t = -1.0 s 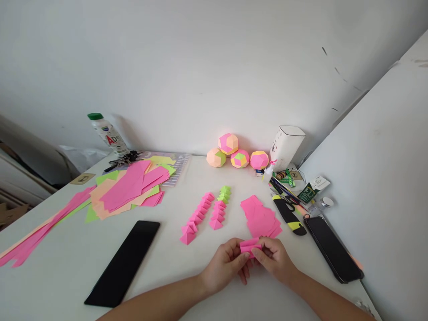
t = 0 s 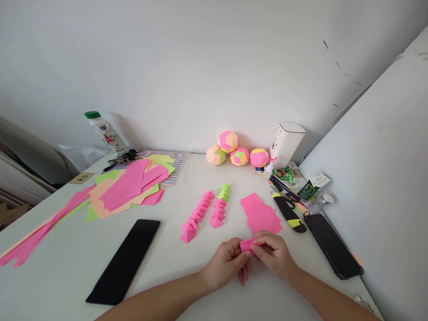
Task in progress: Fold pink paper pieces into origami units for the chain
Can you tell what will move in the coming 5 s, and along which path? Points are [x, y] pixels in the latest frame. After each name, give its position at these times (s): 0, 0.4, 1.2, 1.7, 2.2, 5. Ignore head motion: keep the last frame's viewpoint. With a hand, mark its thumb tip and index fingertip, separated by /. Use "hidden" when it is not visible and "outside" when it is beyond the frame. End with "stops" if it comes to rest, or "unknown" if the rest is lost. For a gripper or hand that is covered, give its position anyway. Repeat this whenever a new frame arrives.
right hand: [253, 246]/[251, 249] [252, 245]/[250, 245] [252, 245]/[251, 246] [252, 243]/[250, 239] [252, 242]/[255, 249] unknown

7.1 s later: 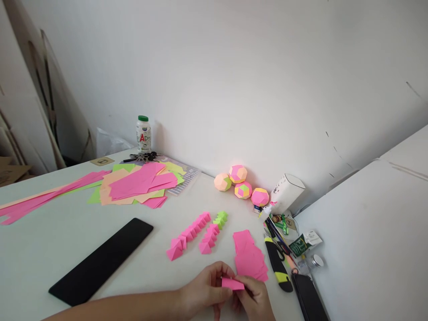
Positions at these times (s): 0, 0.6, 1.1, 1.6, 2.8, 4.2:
small pink paper square: [232, 284] [236, 283] [232, 281] [235, 284] [229, 277] [229, 276]
left hand: [236, 292]/[232, 280] [234, 274]/[227, 282] [236, 279]/[228, 282] [234, 277]/[228, 282] [231, 269]/[225, 283] [231, 283]/[228, 293]
right hand: [235, 283]/[228, 288] [233, 283]/[225, 289] [232, 284]/[223, 285] [233, 284]/[224, 287] [234, 293]/[226, 288] [233, 285]/[232, 289]

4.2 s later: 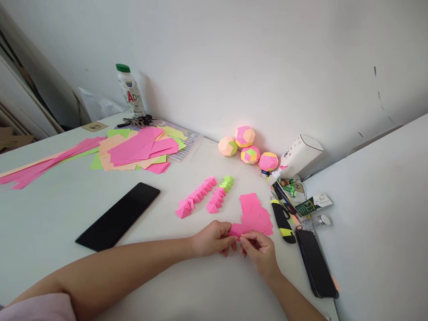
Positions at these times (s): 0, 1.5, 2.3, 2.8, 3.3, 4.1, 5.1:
small pink paper square: [237, 232] [237, 238] [238, 237] [247, 231] [242, 232] [244, 239] [245, 236]
left hand: [239, 238]/[236, 244] [234, 245]/[233, 247] [237, 244]/[234, 247] [239, 237]/[234, 232] [240, 232]/[235, 231] [240, 236]/[234, 235] [240, 238]/[234, 240]
right hand: [241, 239]/[240, 242] [238, 243]/[238, 247] [240, 242]/[238, 246] [245, 237]/[243, 240] [243, 235]/[241, 238] [240, 239]/[243, 249] [245, 237]/[238, 252]

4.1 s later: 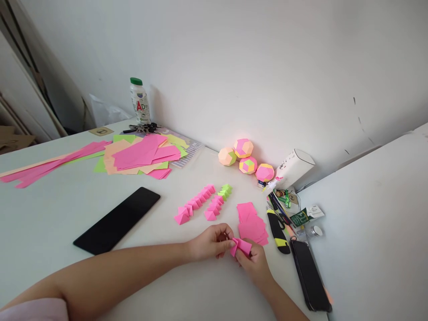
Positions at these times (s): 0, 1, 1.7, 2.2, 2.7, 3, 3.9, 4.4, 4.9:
small pink paper square: [240, 247] [242, 244] [236, 240] [236, 244] [239, 240] stops
left hand: [237, 244]/[231, 242] [236, 245]/[231, 248] [234, 228]/[227, 232] [237, 235]/[233, 246] [236, 247]/[232, 249] [237, 247]/[231, 250] [238, 241]/[234, 246] [239, 242]/[233, 247] [237, 247]/[233, 248]
right hand: [236, 247]/[238, 258] [241, 245]/[234, 260] [238, 255]/[244, 251] [237, 251]/[233, 252] [238, 246]/[237, 248] [238, 246]/[237, 249] [239, 242]/[238, 241] [238, 240]/[236, 244] [238, 241]/[235, 247]

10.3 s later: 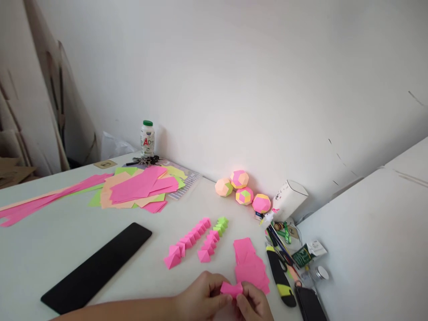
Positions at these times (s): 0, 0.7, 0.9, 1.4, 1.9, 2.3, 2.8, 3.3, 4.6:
small pink paper square: [231, 290] [230, 285] [230, 288] [224, 301] [225, 302] [229, 302] [226, 298] stops
left hand: [231, 296]/[228, 305] [230, 281]/[212, 308] [229, 277]/[221, 292] [225, 307]/[241, 288] [227, 307]/[238, 302] [231, 297]/[234, 312] [230, 306]/[229, 316] [231, 304]/[221, 319] [231, 300]/[228, 297]

